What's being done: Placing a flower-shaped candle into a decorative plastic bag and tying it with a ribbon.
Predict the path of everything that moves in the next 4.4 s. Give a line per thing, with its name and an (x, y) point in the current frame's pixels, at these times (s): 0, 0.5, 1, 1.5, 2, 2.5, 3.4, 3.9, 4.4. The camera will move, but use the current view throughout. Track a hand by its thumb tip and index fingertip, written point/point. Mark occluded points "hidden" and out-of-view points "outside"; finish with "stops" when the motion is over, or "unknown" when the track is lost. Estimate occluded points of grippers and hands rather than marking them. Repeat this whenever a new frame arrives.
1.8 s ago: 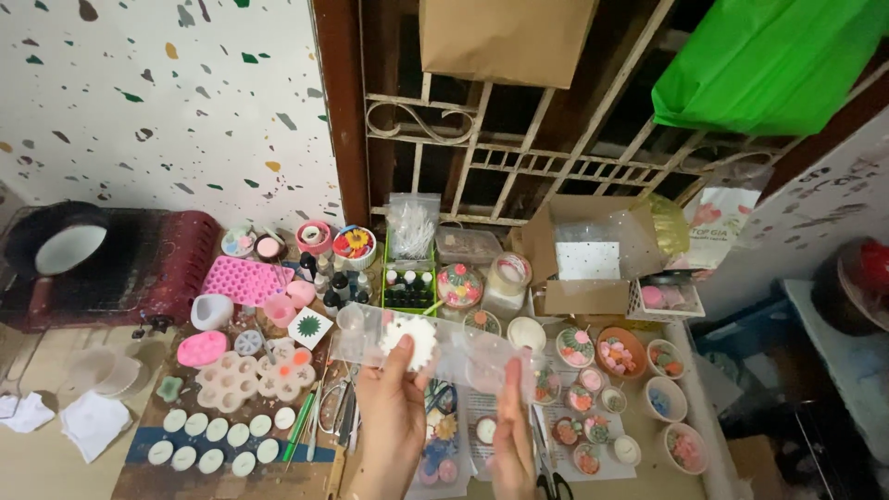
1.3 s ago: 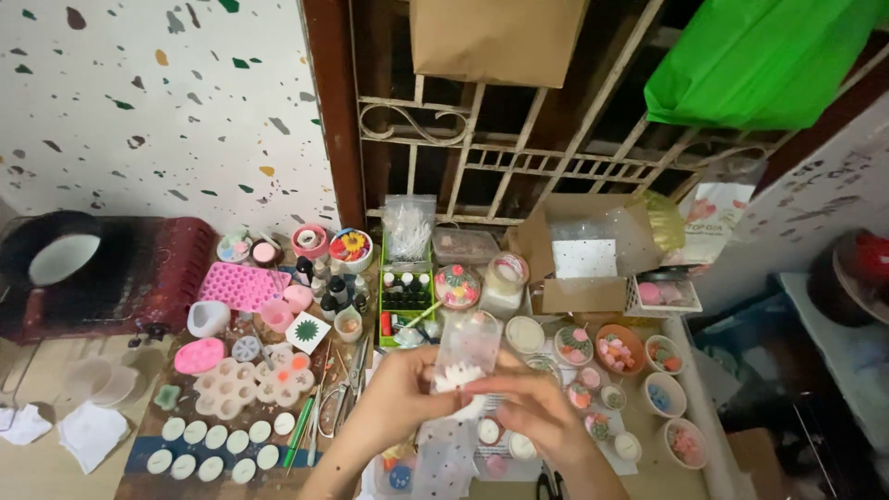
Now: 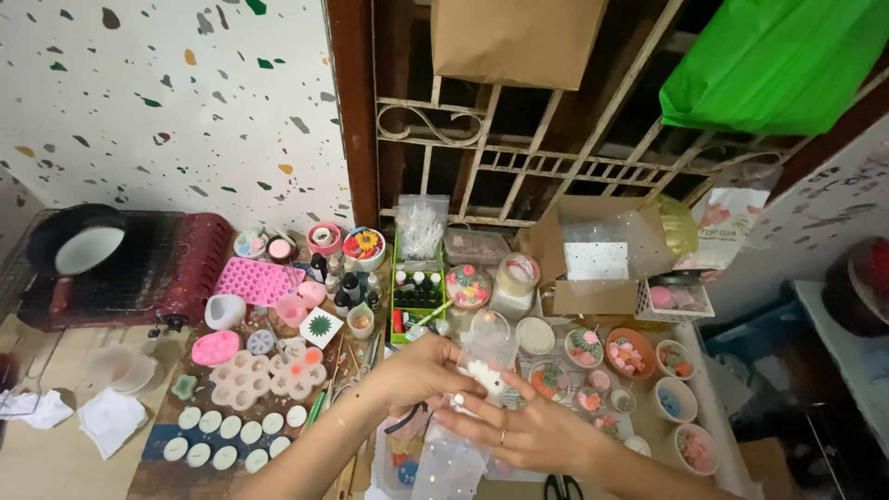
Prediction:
white flower candle: (482, 382) (472, 405) (485, 421) (485, 429) (479, 408) (474, 389) (405, 384) (382, 424) (414, 436)
translucent dotted plastic bag: (479, 382) (480, 393) (491, 403) (490, 413) (486, 369) (481, 371) (405, 366) (378, 405) (416, 417)
dark blue ribbon: (406, 417) (406, 417) (406, 417) (406, 417) (406, 417) (406, 417) (406, 417) (435, 380) (449, 369)
left hand: (475, 385)/(484, 384) (477, 418)/(490, 407) (481, 437)/(487, 428) (479, 448)/(485, 405) (468, 396)/(470, 366) (458, 382)/(424, 341) (399, 368)/(400, 364) (373, 396)/(378, 395) (407, 405)/(429, 396)
right hand: (484, 432)/(448, 421) (489, 431)/(486, 416) (498, 399)/(528, 336) (502, 393)/(536, 348) (470, 402)/(484, 373) (506, 356)/(498, 350) (468, 349)/(464, 349) (450, 393)/(454, 398) (467, 405)/(470, 404)

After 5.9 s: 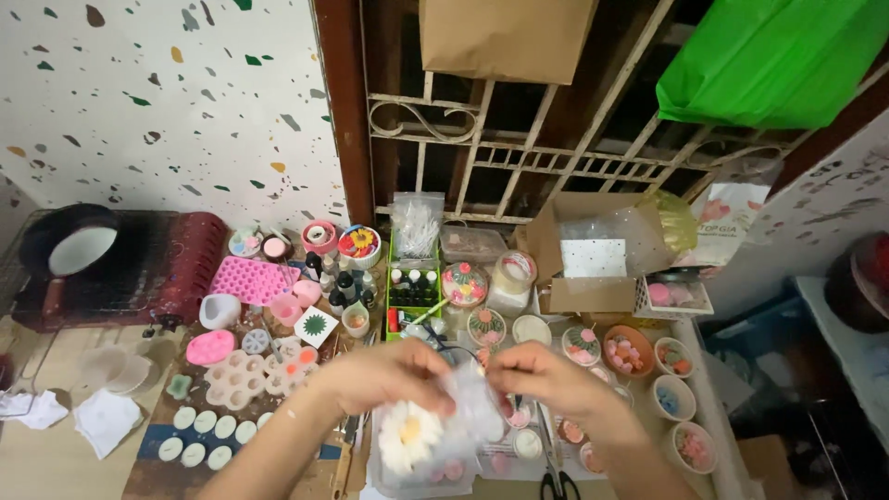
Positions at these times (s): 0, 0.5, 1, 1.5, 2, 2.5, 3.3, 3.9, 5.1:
white flower candle: (410, 432) (409, 373) (418, 355) (430, 369) (439, 394) (438, 413) (443, 424) stops
translucent dotted plastic bag: (438, 424) (439, 363) (444, 345) (447, 345) (451, 362) (451, 381) (455, 396) (451, 407) (451, 414)
left hand: (443, 411)/(457, 407) (443, 351)/(457, 352) (450, 332)/(460, 332) (449, 333)/(448, 333) (454, 358)/(440, 358) (455, 380)/(449, 378) (460, 386)/(455, 381) (456, 391)/(451, 386) (453, 383)/(456, 385)
right hand: (493, 384)/(489, 397) (493, 333)/(474, 329) (486, 332)/(469, 330) (475, 348)/(467, 347) (468, 370)/(464, 369) (470, 386)/(464, 381) (470, 391)/(463, 386) (474, 391)/(466, 390) (476, 391)/(473, 393)

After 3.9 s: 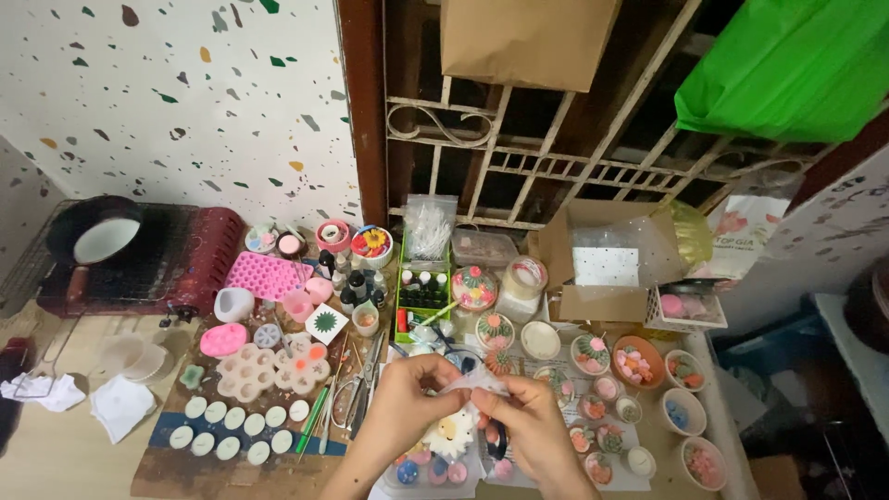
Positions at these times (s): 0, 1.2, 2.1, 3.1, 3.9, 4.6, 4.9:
white flower candle: (449, 429) (449, 424) (454, 424) (461, 419) (475, 414) (487, 381) (493, 366)
translucent dotted plastic bag: (458, 411) (458, 417) (460, 417) (468, 410) (480, 399) (462, 324) (486, 352)
dark blue ribbon: (497, 439) (461, 364) (458, 364) (462, 361) (451, 358) (466, 361) (464, 351)
left hand: (464, 395)/(459, 390) (461, 387)/(464, 389) (428, 333)/(429, 333) (476, 391)/(471, 386) (479, 379)/(469, 373) (465, 327)/(452, 330) (475, 340)/(465, 342)
right hand: (481, 396)/(474, 394) (484, 395)/(480, 397) (484, 391)/(491, 398) (489, 387)/(483, 383) (500, 373)/(513, 363) (466, 458)/(455, 433) (486, 425)/(486, 404)

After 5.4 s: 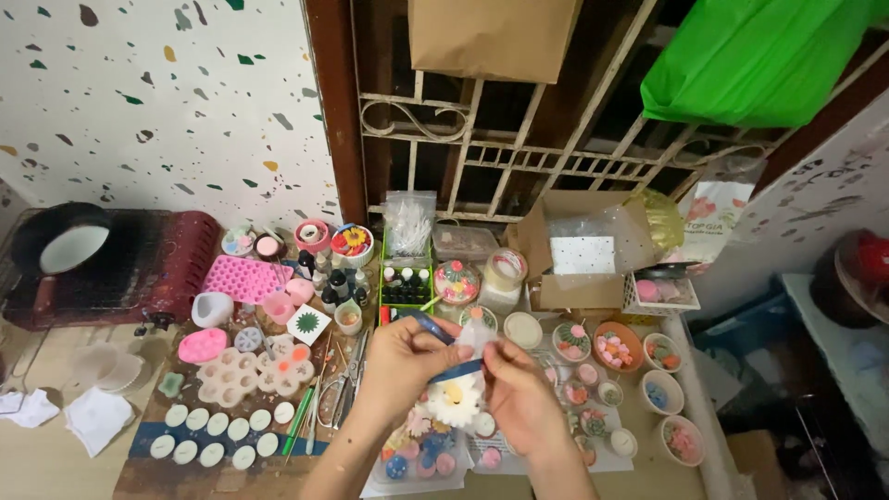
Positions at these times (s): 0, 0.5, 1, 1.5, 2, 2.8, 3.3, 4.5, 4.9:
white flower candle: (453, 396) (453, 405) (465, 406) hidden hidden hidden hidden (532, 379) (530, 387)
translucent dotted plastic bag: (461, 375) (462, 387) (466, 396) (472, 335) (481, 332) (481, 329) (484, 333) (535, 361) (533, 369)
dark blue ribbon: (453, 367) (452, 362) (447, 353) (446, 368) (466, 371) (472, 364) (486, 361) (533, 343) (538, 353)
left hand: (466, 350)/(456, 335) (472, 364)/(460, 360) (476, 363)/(459, 369) (469, 339)/(463, 340) (473, 348)/(463, 341) (472, 346)/(465, 336) (477, 345)/(473, 340) (487, 383)/(490, 363) (508, 373)/(494, 337)
right hand: (492, 351)/(483, 346) (478, 338)/(481, 341) (427, 342)/(423, 331) (453, 430)/(447, 411) (474, 390)/(473, 376) (495, 381)/(493, 364) (517, 359)/(519, 354) (594, 339)/(585, 329) (592, 349)/(583, 333)

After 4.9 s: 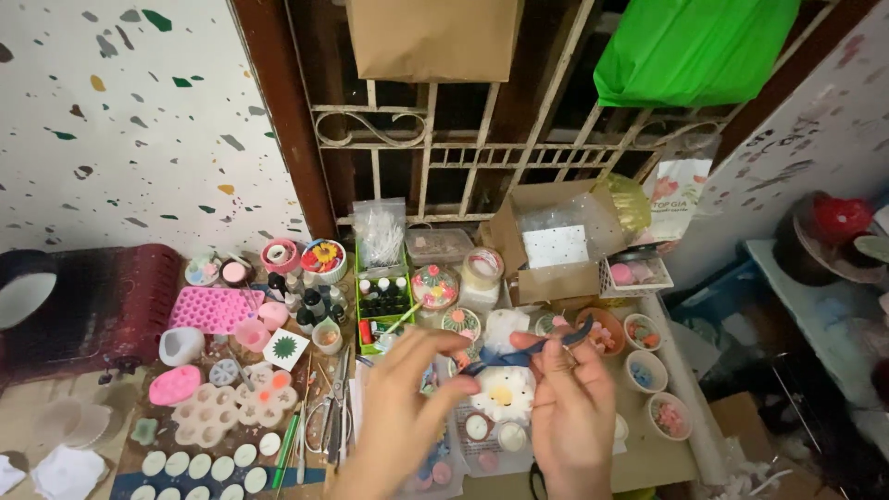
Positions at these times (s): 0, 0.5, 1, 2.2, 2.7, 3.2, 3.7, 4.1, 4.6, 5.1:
white flower candle: (501, 393) (497, 418) (473, 426) (440, 470) (450, 440) (450, 434) (452, 442) (457, 422) (452, 424) (445, 450)
translucent dotted plastic bag: (503, 375) (498, 397) (475, 408) (443, 453) (450, 424) (452, 417) (451, 424) (453, 408) (448, 410) (447, 435)
dark blue ribbon: (506, 358) (505, 369) (487, 387) (465, 429) (464, 402) (456, 399) (456, 404) (460, 374) (457, 375) (462, 390)
left hand: (477, 383)/(459, 349) (480, 347)/(477, 369) (461, 363)/(469, 383) (430, 343)/(429, 344) (452, 376)/(443, 387) (436, 373)/(431, 387) (434, 378)/(433, 389) (450, 385)/(442, 398) (445, 387)/(429, 404) (455, 408)/(446, 415)
right hand: (559, 347)/(549, 332) (558, 360)/(547, 344) (576, 378)/(564, 365) (442, 433)/(447, 435) (467, 405)/(462, 401) (489, 390)/(469, 407) (501, 391)/(479, 394) (504, 396)/(488, 402) (485, 444)/(493, 448) (480, 444)/(479, 408)

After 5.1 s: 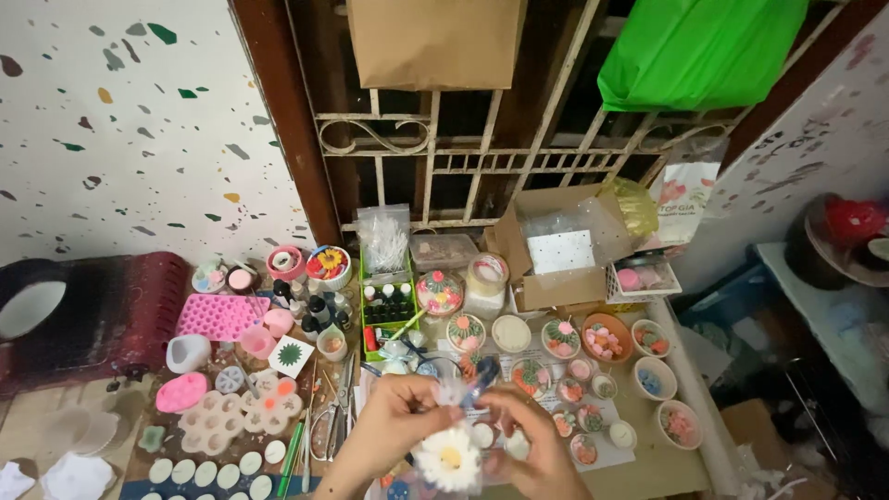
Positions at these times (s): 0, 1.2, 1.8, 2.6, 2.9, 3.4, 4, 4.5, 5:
white flower candle: (449, 458) (485, 425) (484, 433) (481, 432) (481, 417) (474, 401) (474, 412) stops
translucent dotted plastic bag: (450, 443) (484, 411) (483, 416) (482, 415) (480, 402) (476, 386) (476, 394) stops
dark blue ribbon: (465, 397) (483, 396) (486, 398) (498, 387) (495, 385) (488, 381) (494, 390) (492, 390) (477, 377)
left hand: (458, 415)/(449, 422) (464, 377)/(462, 397) (462, 383)/(460, 401) (491, 396)/(483, 401) (480, 383)/(483, 383) (477, 376)/(474, 374) (479, 385)/(465, 390) (479, 380)/(478, 385) (426, 386)/(429, 394)
right hand: (484, 452)/(482, 415) (516, 384)/(508, 383) (526, 382)/(505, 392) (535, 377)/(521, 392) (515, 393)/(514, 383) (496, 423)/(503, 404) (508, 413)/(502, 400) (504, 414)/(501, 401) (503, 399)/(498, 389)

